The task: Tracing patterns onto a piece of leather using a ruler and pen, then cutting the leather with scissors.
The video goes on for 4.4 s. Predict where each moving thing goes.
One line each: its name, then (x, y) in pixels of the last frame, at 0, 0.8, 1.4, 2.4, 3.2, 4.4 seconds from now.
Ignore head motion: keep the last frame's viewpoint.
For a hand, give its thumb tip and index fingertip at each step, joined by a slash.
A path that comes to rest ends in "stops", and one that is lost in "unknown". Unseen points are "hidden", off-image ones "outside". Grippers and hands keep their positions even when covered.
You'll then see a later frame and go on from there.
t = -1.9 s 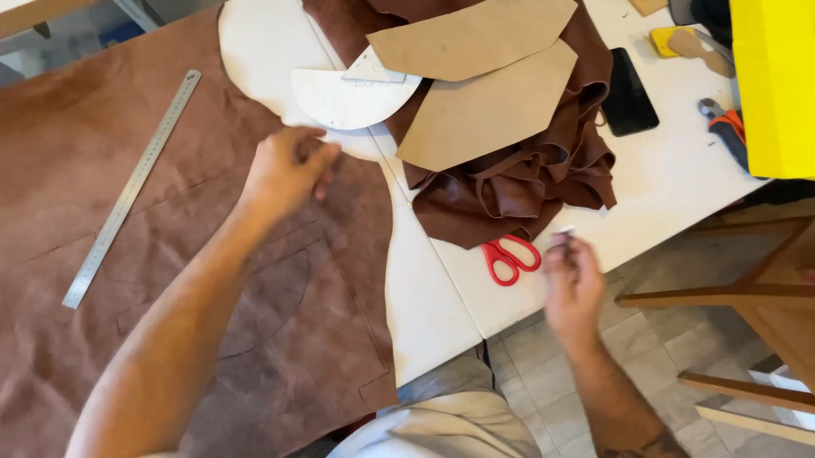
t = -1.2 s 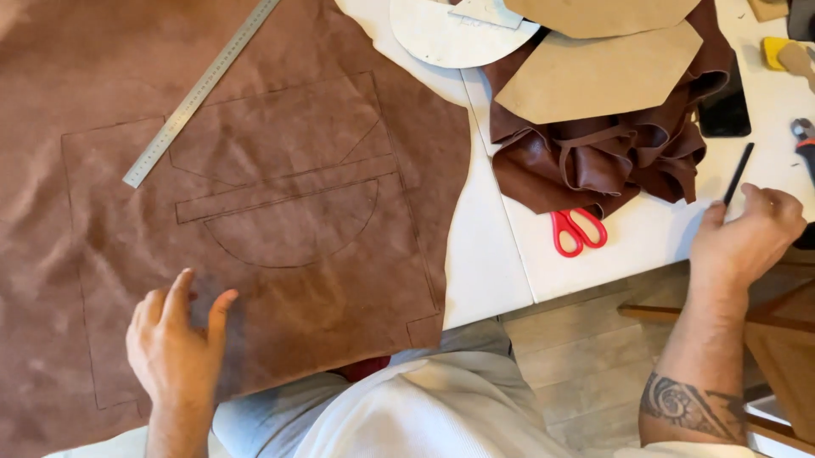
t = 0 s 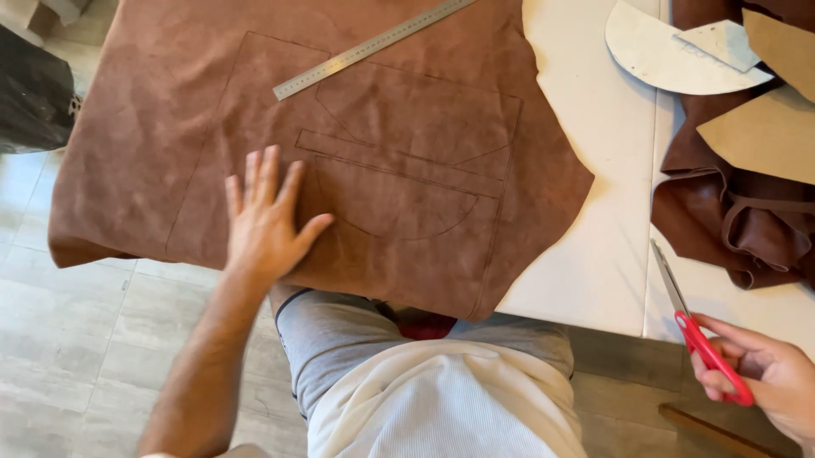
large brown leather sheet: (312, 134) (326, 124) (321, 163) (385, 94) (385, 94) (352, 113)
steel ruler: (379, 43) (379, 43) (379, 43) (573, 97) (629, 93) (629, 93)
red-handled scissors: (690, 328) (683, 286) (638, 296) (682, 304) (666, 299) (697, 269)
left hand: (328, 216)/(296, 162) (533, 147)/(513, 87) (525, 242)/(513, 174) (587, 99)/(582, 96) (442, 223)/(433, 199) (511, 73)/(493, 24)
right hand: (700, 379)/(690, 314) (667, 315)/(659, 289) (627, 332)/(624, 314) (684, 276)/(742, 266) (644, 277)/(684, 270) (721, 296)/(716, 273)

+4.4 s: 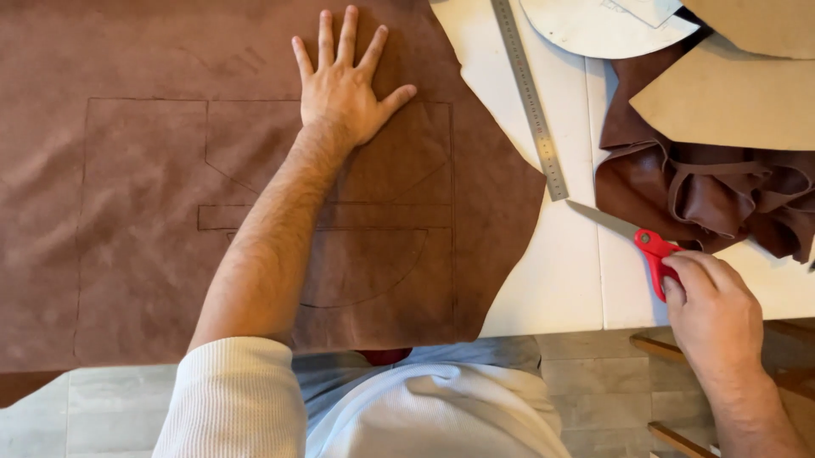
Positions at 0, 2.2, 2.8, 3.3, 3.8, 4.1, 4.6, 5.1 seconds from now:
steel ruler: (527, 87) outside outside outside (638, 26) (507, 72) (459, 172) (471, 223)
red-handled scissors: (649, 246) (636, 216) stops
right hand: (677, 282)/(670, 261) (493, 25)/outside (523, 8)/outside outside outside (502, 71)/(501, 36) (465, 213)/(465, 184) (467, 285)/(463, 263)

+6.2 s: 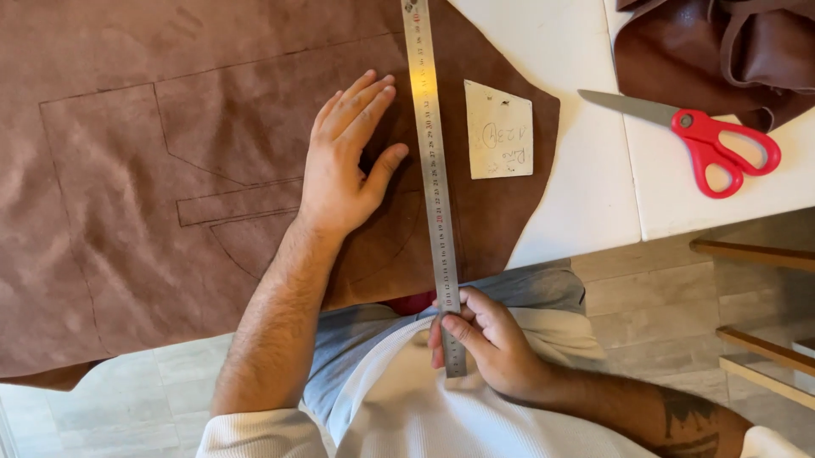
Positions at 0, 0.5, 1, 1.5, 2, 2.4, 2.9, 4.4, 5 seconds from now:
steel ruler: (434, 184) (441, 181) (444, 168) (444, 168) (424, 181) (363, 182) (341, 189) (186, 66) (174, 50)
small white four-sided template: (499, 131) (499, 131) (499, 131) (499, 131) (499, 131) (499, 131) (491, 123) (477, 84) (472, 80)
left hand: (403, 142)/(393, 89) (444, 193)/(422, 113) (448, 188)/(425, 109) (447, 187)/(425, 110) (442, 178)/(418, 96) (356, 155)/(371, 79) (338, 147)/(336, 83) (234, 180)/(155, 120) (262, 134)/(190, 97)
right hand: (443, 317)/(436, 318) (458, 311)/(444, 316) (459, 308)/(448, 315) (461, 310)/(449, 315) (444, 321)/(431, 324) (441, 304)/(450, 272) (516, 184)/(499, 72) (493, 114)/(475, 78) (488, 115)/(473, 85)

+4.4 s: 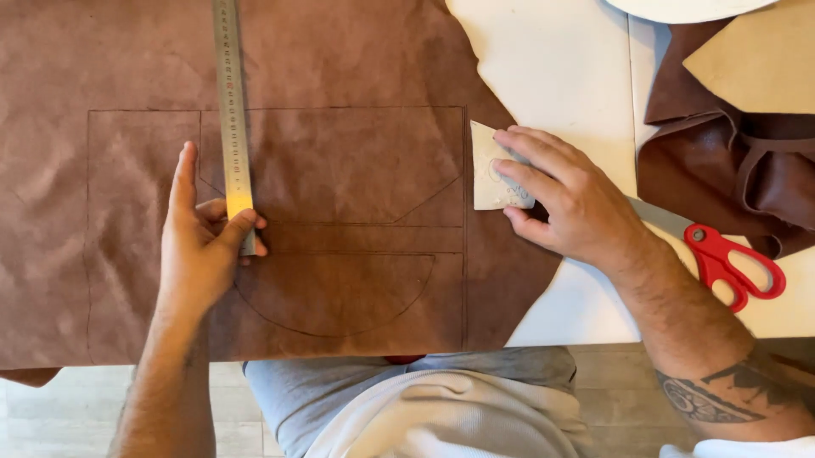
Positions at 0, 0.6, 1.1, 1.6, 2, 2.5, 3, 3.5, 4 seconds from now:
small white four-sided template: (499, 169) (495, 164) (494, 162) (491, 158) stops
left hand: (252, 216)/(190, 150) (289, 179)/(230, 140) (451, 180)/(453, 177) (448, 174)/(451, 173) (448, 175)/(451, 172) (442, 172)/(453, 173) (443, 170)/(454, 172) (444, 173)/(454, 173) (465, 202)/(471, 178)
right hand: (509, 198)/(498, 166) (505, 198)/(495, 170) (489, 198)/(491, 166) (486, 194)/(486, 163) (484, 189)/(487, 159) (488, 195)/(487, 153) (488, 197)/(489, 155) (483, 195)/(488, 160) (482, 192)/(491, 159)

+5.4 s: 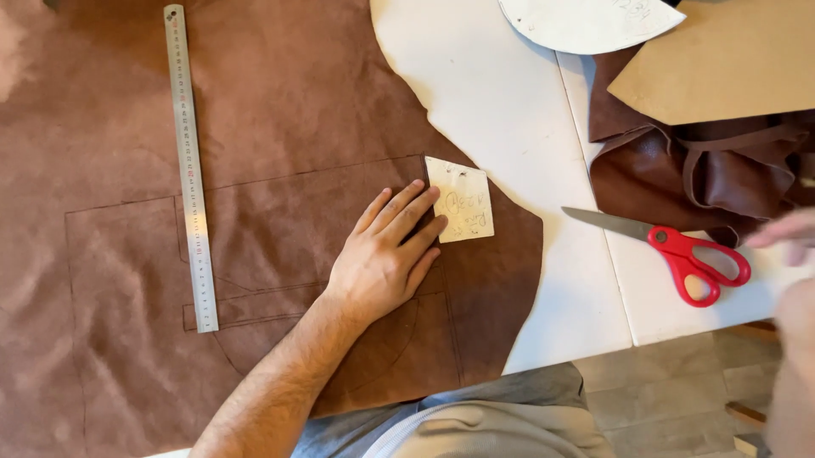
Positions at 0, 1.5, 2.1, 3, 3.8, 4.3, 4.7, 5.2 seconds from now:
black pen: hidden (487, 245) (489, 337) (490, 329) (544, 292) (582, 237) (530, 176) (489, 160)
small white four-sided template: (461, 201) (446, 199) (459, 265) (458, 258) (471, 258) stops
left hand: (436, 245)/(442, 222) (405, 232)/(411, 215) (426, 259)/(421, 256) (422, 252)/(437, 252) (477, 286)/(450, 256) (478, 286)/(465, 269) stops
right hand: (792, 250)/(767, 237) (459, 219)/(470, 238) (465, 311)/(463, 313) (450, 303)/(465, 311) (522, 301)/(499, 265) (534, 216)/(533, 203) (474, 186)/(474, 182) (449, 181)/(448, 188)

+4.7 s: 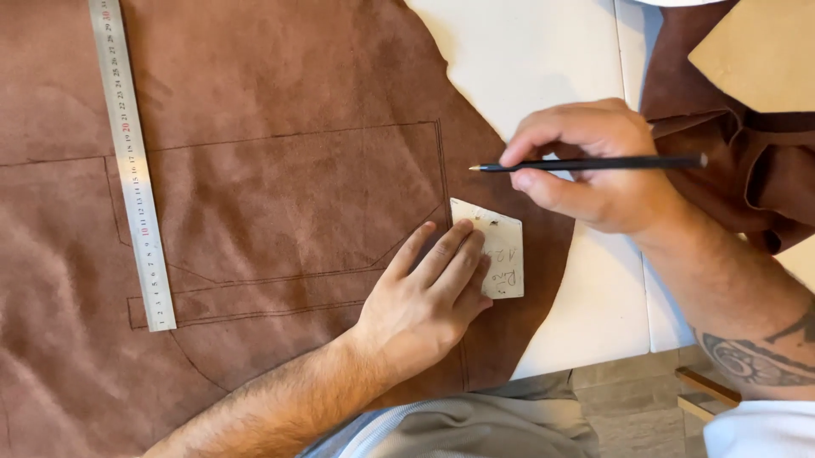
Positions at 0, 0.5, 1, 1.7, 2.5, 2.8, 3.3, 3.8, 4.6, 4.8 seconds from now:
black pen: (588, 164) (529, 136) (530, 146) (524, 149) (528, 146) (529, 147) (534, 145) (552, 156) (552, 154) (567, 147)
left hand: (496, 290)/(480, 271) (492, 288)/(478, 267) (485, 276)/(480, 263) (474, 270)/(476, 266) (474, 272)/(473, 270) (476, 270)/(475, 271) (474, 271)/(473, 271) (473, 271)/(474, 271) (476, 274)/(474, 272) (479, 274)/(476, 271)
right hand: (512, 171)/(510, 165) (475, 160)/(470, 168) (478, 168)/(473, 167) (469, 175)/(466, 182) (477, 177)/(476, 188) (477, 178)/(476, 189) (477, 179)/(478, 186) (495, 183)/(490, 190) (505, 188)/(504, 198) (509, 187)/(510, 197)

